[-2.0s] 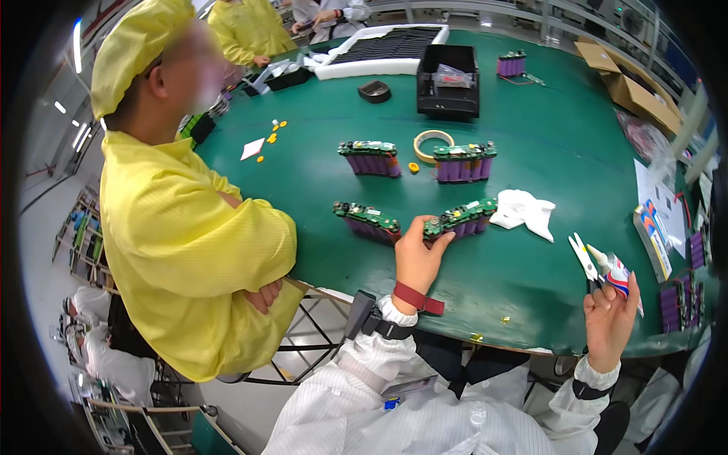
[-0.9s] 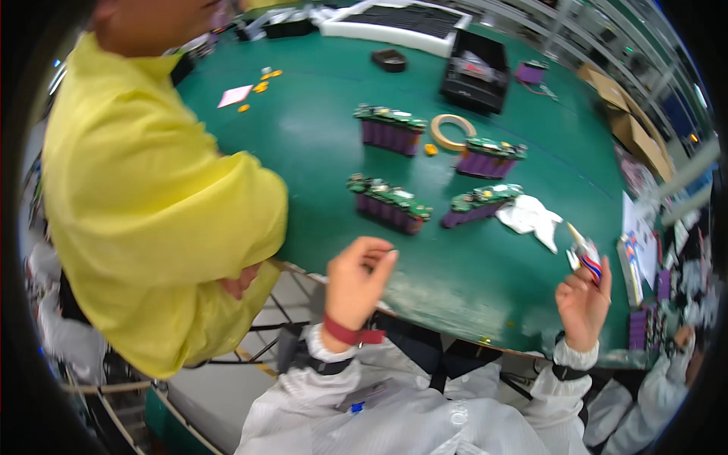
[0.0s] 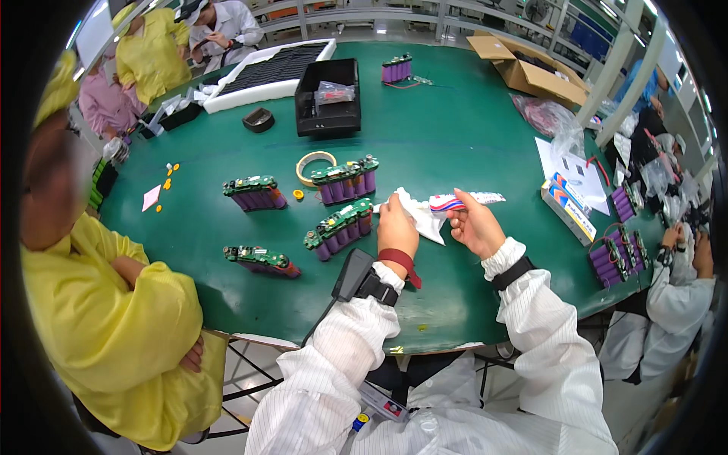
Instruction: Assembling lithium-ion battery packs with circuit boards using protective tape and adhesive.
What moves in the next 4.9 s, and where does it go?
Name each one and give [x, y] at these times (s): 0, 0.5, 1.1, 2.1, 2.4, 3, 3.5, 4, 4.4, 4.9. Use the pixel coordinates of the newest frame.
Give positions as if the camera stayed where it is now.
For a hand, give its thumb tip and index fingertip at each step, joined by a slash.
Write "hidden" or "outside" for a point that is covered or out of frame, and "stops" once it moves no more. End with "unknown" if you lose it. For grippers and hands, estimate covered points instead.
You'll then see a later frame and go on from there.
purple battery pack with green circuit board: [340, 230] [340, 230] [340, 230] [340, 230] [340, 230] [340, 230] [344, 230] [278, 229] [254, 235] [254, 233]
purple battery pack with green circuit board: [260, 260] [260, 260] [260, 260] [260, 260] [260, 260] [260, 260] [260, 260] [277, 283] [287, 299] [320, 298]
white adhesive tube: [457, 202] [481, 182] [455, 187] stops
white wiping cloth: [419, 215] [427, 215] [428, 199] [415, 201] stops
left hand: [408, 219]/[394, 194] [406, 204]/[409, 201] [418, 199]/[416, 193] [533, 291]/[550, 236] [448, 385]/[455, 373] [355, 384]/[355, 376] [275, 288]/[237, 268] [287, 305]/[268, 299] [295, 319]/[278, 305] [329, 312]/[320, 295]
right hand: [457, 189]/[452, 203] [486, 170]/[485, 183] [456, 172]/[456, 187] [470, 193]/[471, 184] [380, 289]/[379, 281] [380, 251]/[386, 214] [355, 242]/[363, 217] [299, 244]/[311, 224] [285, 249]/[288, 223] [402, 281]/[401, 246]

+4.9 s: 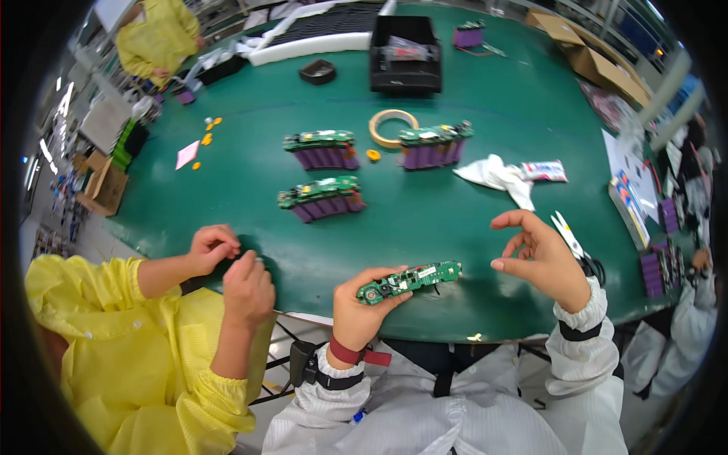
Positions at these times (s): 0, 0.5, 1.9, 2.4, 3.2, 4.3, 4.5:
purple battery pack with green circuit board: [409, 282] [498, 298] [508, 266] [502, 266] [503, 249] stops
left hand: [407, 294]/[400, 274] [481, 305]/[483, 285] [500, 279]/[472, 224] [506, 270]/[437, 219] [508, 257]/[486, 239] [501, 252]/[480, 232] [500, 256]/[482, 238]
right hand: [497, 268]/[497, 228] [518, 309]/[520, 283] [515, 285]/[509, 283] [507, 277]/[500, 276] [514, 263]/[506, 264] [520, 275]/[524, 267] [530, 272]/[540, 238]

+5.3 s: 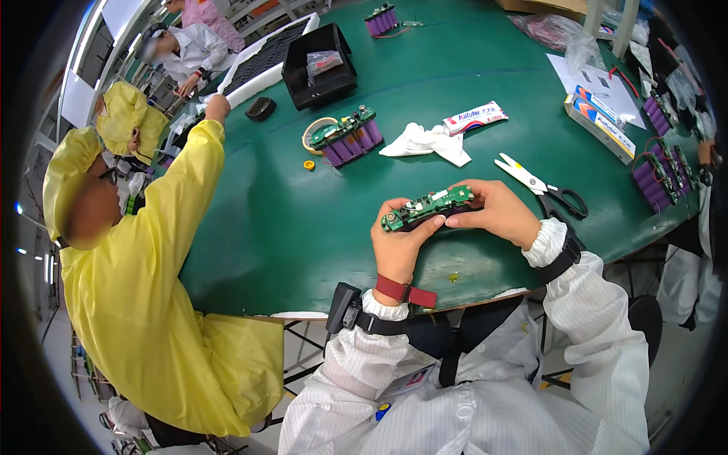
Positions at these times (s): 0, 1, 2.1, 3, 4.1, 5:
roll of amber tape: hidden hidden [558, 291] [562, 287] [635, 322] [312, 388]
left hand: [440, 217]/[415, 202] [440, 210]/[412, 200] [401, 336]/[398, 333] [560, 305]/[551, 277] [648, 263]/[652, 272] [318, 384]/[332, 379]
right hand: [449, 222]/[445, 200] [447, 215]/[446, 200] [447, 332]/[443, 324] [572, 281]/[568, 275] [617, 269]/[613, 248] [441, 311]/[438, 307]

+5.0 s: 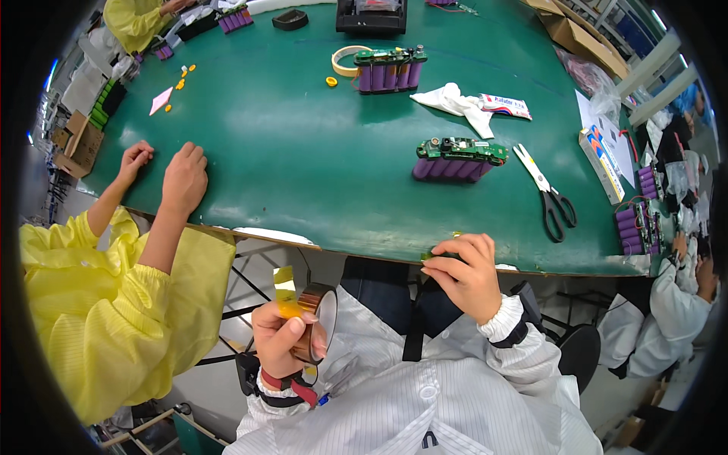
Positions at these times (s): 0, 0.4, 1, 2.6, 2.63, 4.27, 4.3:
roll of amber tape: [314, 323] [319, 307] [341, 288] [412, 292] [419, 294] [457, 304] [455, 304]
left hand: [292, 324]/[309, 320] [313, 316]/[326, 313] [327, 305]/[341, 304] [362, 303]/[371, 305] [368, 305]/[377, 307] [457, 338]/[452, 335] [456, 335]/[450, 333]
right hand: [432, 270]/[434, 263] [436, 254]/[442, 251] [429, 269]/[432, 262] [547, 274]/[553, 268] [544, 275]/[549, 270] [470, 297]/[470, 295] [468, 294]/[471, 291]

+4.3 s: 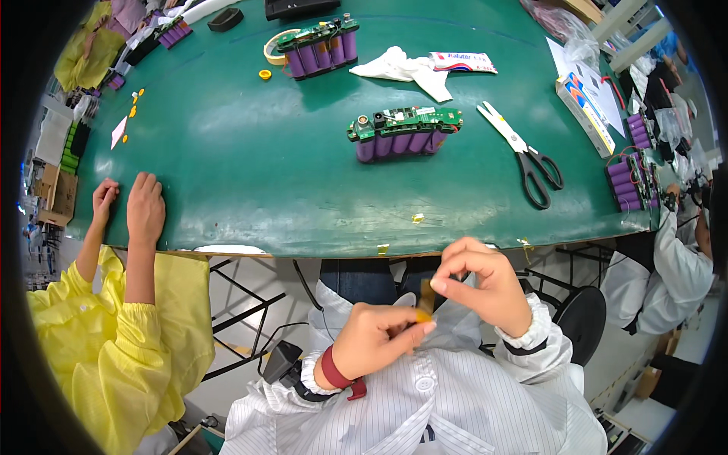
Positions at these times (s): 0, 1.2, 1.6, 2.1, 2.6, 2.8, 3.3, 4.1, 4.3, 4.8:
black-handled scissors with white blades: [522, 150] [524, 157] [542, 208] [485, 269] [497, 240] [446, 218] [435, 216] [457, 205] [453, 204] [416, 214]
roll of amber tape: [409, 312] [415, 304] [414, 319] [417, 320] [411, 324] [412, 319] [392, 335] [407, 321] stops
left hand: [431, 330]/[426, 328] [419, 284]/[416, 281] [418, 287]/[416, 293] [420, 288]/[417, 294] [419, 276]/[416, 288] [410, 271]/[410, 283] [413, 297]/[403, 305] [417, 289]/[410, 293] stops
right hand: [437, 287]/[441, 282] [544, 190]/[549, 173] [550, 243]/[551, 232] [511, 296]/[520, 274] [503, 274]/[517, 238] [445, 241]/[467, 214] [444, 236]/[465, 210] [439, 240]/[470, 216] [440, 240]/[470, 217] [424, 245]/[452, 221]

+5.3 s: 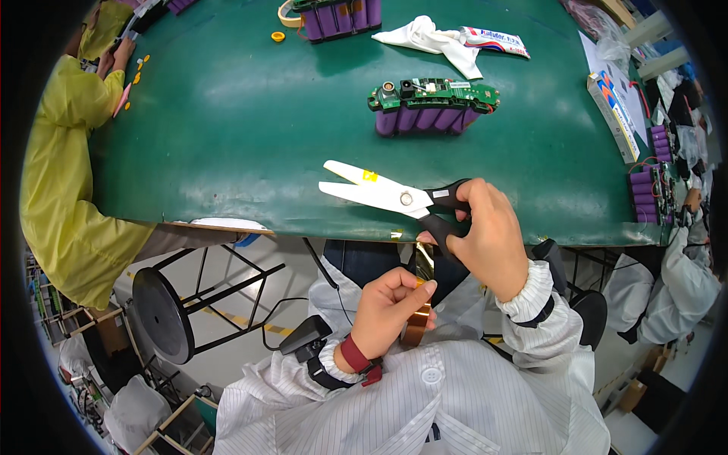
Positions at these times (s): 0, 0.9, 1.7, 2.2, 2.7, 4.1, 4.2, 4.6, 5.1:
black-handled scissors with white blades: [414, 201] [483, 269] [482, 269] [478, 266] [540, 275] [533, 201] [536, 203] [560, 216] [513, 285]
roll of amber tape: [416, 320] [414, 309] [414, 308] [412, 309] [421, 325] [502, 294] [504, 290] [497, 259] [497, 259]
left hand: [429, 285]/[422, 293] [422, 279]/[419, 283] [422, 280]/[420, 284] [422, 279]/[419, 282] [441, 302]/[436, 306] [517, 255]/[513, 260] [519, 254]/[514, 255] [500, 269]/[485, 241] [408, 258]/[413, 254]
right hand: [444, 232]/[463, 201] [501, 310]/[527, 267] [498, 309]/[526, 267] [498, 303]/[526, 266] [542, 324]/[559, 277] [519, 235]/[555, 225] [519, 237]/[558, 226] [532, 241]/[566, 238] [465, 325]/[485, 307]

